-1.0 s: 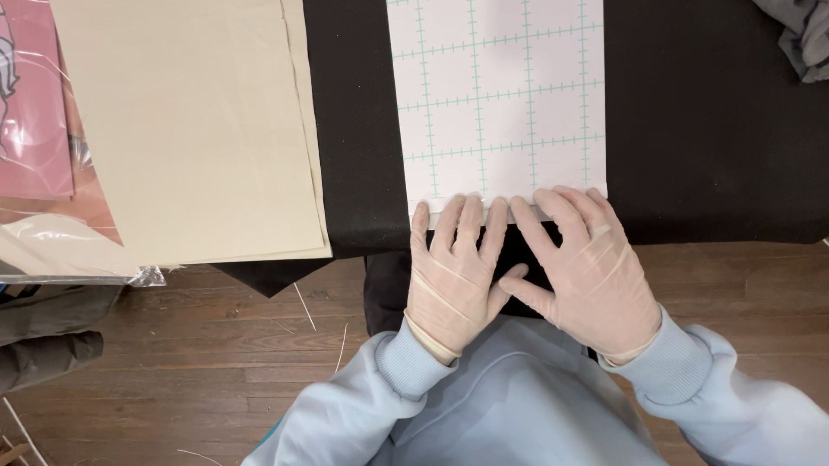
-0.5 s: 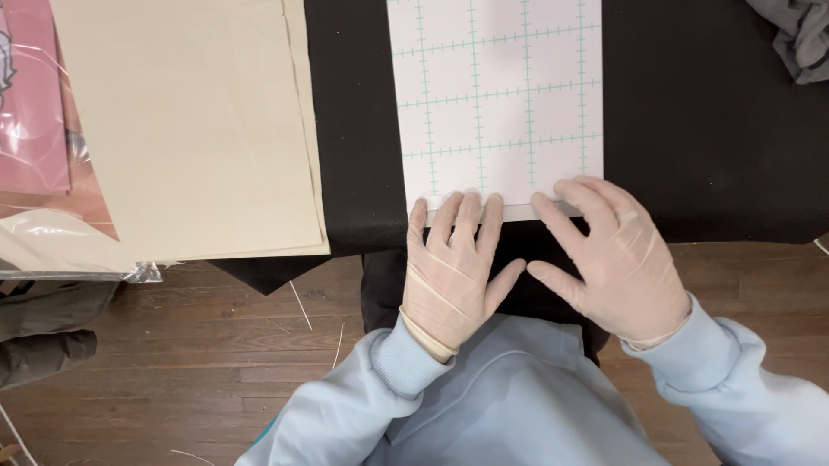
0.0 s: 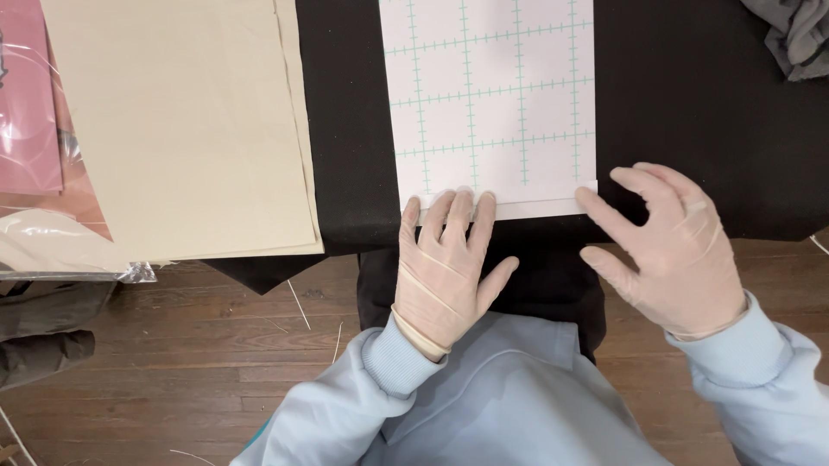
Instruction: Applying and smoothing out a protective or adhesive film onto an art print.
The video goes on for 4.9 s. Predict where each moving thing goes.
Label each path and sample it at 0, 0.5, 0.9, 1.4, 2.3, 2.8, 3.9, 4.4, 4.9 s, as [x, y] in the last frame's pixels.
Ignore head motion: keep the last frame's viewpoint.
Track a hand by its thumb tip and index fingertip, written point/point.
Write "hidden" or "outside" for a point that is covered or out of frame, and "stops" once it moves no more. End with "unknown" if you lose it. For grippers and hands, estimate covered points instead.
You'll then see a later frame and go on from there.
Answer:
white adhesive board with green grid backing: [490, 78] [490, 78] [490, 78] [490, 78] [490, 78] [490, 78] [481, 87] [443, 108] [429, 106]
left hand: [513, 260]/[485, 194] [493, 240]/[503, 190] [503, 200]/[517, 192] [503, 200]/[536, 186] [486, 183]/[534, 174] [518, 308]/[535, 266] outside outside [429, 265]/[432, 171]
right hand: [584, 251]/[585, 200] [596, 230]/[584, 205] [562, 232]/[544, 214] [524, 235]/[513, 219] [440, 284]/[421, 266] [663, 16]/outside [605, 222]/[581, 187] [594, 188]/[577, 171] outside

